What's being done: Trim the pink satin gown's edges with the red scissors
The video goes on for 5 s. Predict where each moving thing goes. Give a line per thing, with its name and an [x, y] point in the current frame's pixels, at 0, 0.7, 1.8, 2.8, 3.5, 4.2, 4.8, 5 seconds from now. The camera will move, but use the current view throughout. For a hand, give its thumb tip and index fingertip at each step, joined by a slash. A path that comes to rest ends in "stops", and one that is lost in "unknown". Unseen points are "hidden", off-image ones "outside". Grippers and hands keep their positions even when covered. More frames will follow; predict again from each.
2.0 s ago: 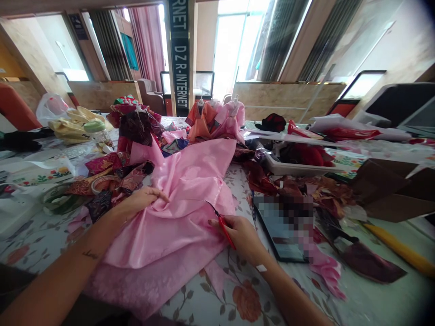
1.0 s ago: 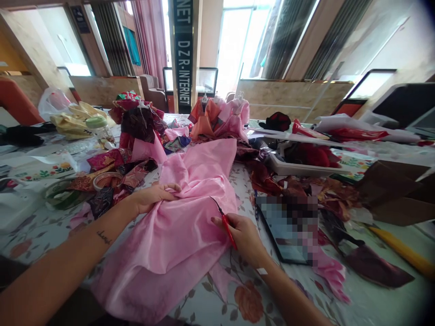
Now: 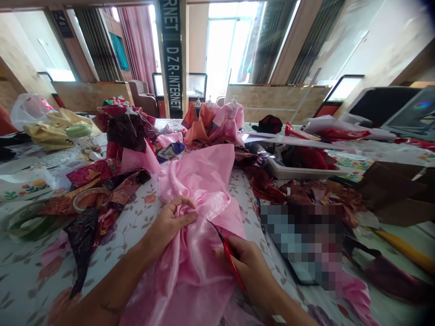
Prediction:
left hand: [198, 212]/[194, 208] [199, 214]/[200, 212] [208, 227]/[205, 210] [211, 230]/[207, 211] stops
right hand: [213, 247]/[227, 263] [210, 253]/[231, 267] [215, 246]/[226, 275] stops

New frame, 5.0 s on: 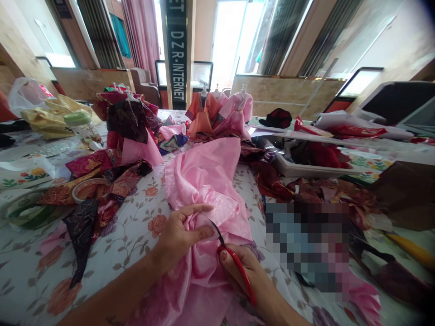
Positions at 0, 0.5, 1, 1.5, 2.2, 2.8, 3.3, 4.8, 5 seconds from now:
pink satin gown fabric: [202, 221] [201, 219] [202, 237] [202, 220] [202, 221] [201, 220] [200, 220] [196, 230] [196, 230]
left hand: [216, 229]/[211, 208] [213, 223]/[211, 209] [210, 219]/[208, 207] [214, 226]/[211, 210] [214, 228]/[211, 210] [213, 229]/[211, 208] [212, 227]/[210, 207] [197, 207]/[202, 206] [193, 210]/[203, 214]

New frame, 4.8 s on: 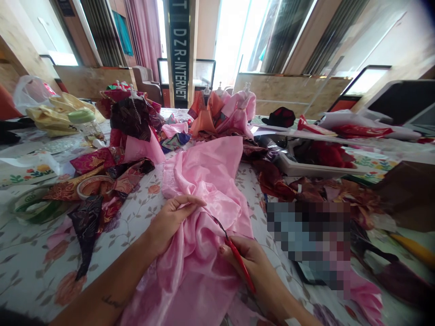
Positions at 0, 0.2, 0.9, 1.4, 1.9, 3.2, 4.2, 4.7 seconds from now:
pink satin gown fabric: [199, 226] [199, 226] [202, 230] [203, 217] stops
left hand: [200, 204]/[205, 203] [196, 207]/[205, 211] [209, 215]/[206, 204] [213, 225]/[209, 205] [214, 228]/[212, 208] [213, 230]/[213, 209] [215, 236]/[217, 210] [215, 236]/[217, 209]
right hand: [215, 247]/[233, 261] [214, 249]/[233, 261] [215, 251]/[229, 264] [221, 248]/[234, 269] [222, 251]/[234, 271] [218, 252]/[234, 271] [219, 255]/[230, 271] [220, 256]/[228, 273]

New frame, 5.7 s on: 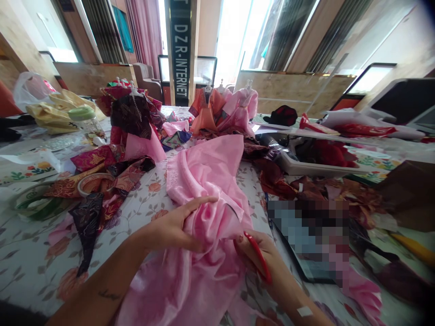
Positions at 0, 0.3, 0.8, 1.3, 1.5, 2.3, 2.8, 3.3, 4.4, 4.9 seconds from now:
pink satin gown fabric: [202, 225] [197, 225] [197, 227] [198, 227] [198, 227] [200, 230] [201, 236] [202, 219] [201, 235] [201, 232]
red-handled scissors: [248, 238] [246, 239] [238, 244] [234, 245] [233, 246] [232, 247] [236, 249] [235, 250] [234, 247] [234, 246]
left hand: [210, 244]/[215, 199] [195, 198]/[199, 185] [200, 198]/[202, 195] [201, 204]/[203, 196] [203, 203]/[210, 201] [209, 213]/[209, 209] [214, 222]/[214, 206] [217, 226]/[216, 208] [213, 219]/[213, 204] [211, 212]/[215, 206]
right hand: [231, 234]/[248, 254] [229, 233]/[246, 254] [221, 240]/[236, 258] [217, 241]/[237, 257] [215, 247]/[236, 259] [214, 250]/[233, 264] [219, 250]/[229, 265] [217, 254]/[230, 268] [216, 249]/[231, 266] [217, 245]/[235, 262]

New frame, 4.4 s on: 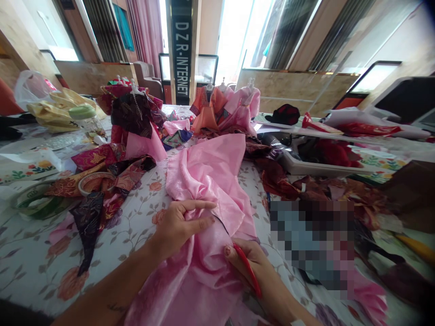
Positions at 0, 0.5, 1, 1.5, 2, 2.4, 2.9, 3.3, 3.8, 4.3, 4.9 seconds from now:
pink satin gown fabric: [203, 235] [203, 233] [205, 238] [205, 221] stops
left hand: [215, 219]/[215, 204] [213, 213]/[217, 206] [218, 222]/[219, 205] [218, 226]/[222, 208] [219, 230]/[223, 210] [217, 225]/[219, 204] stops

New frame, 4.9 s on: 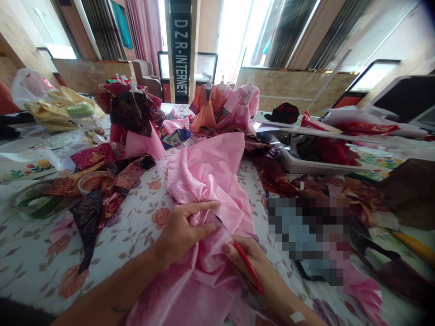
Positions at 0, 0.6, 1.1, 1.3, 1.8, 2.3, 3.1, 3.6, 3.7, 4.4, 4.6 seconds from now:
pink satin gown fabric: [204, 216] [205, 220] [205, 219] [204, 235] [202, 226] [202, 233] [203, 218] stops
left hand: [217, 224]/[219, 202] [220, 227]/[221, 205] [220, 226]/[221, 204] [217, 217]/[217, 201] [206, 207]/[214, 206] [212, 218]/[213, 203] [212, 227]/[218, 210] [211, 227]/[220, 211] [211, 227]/[220, 211] [212, 230]/[222, 213] [213, 231]/[221, 213]

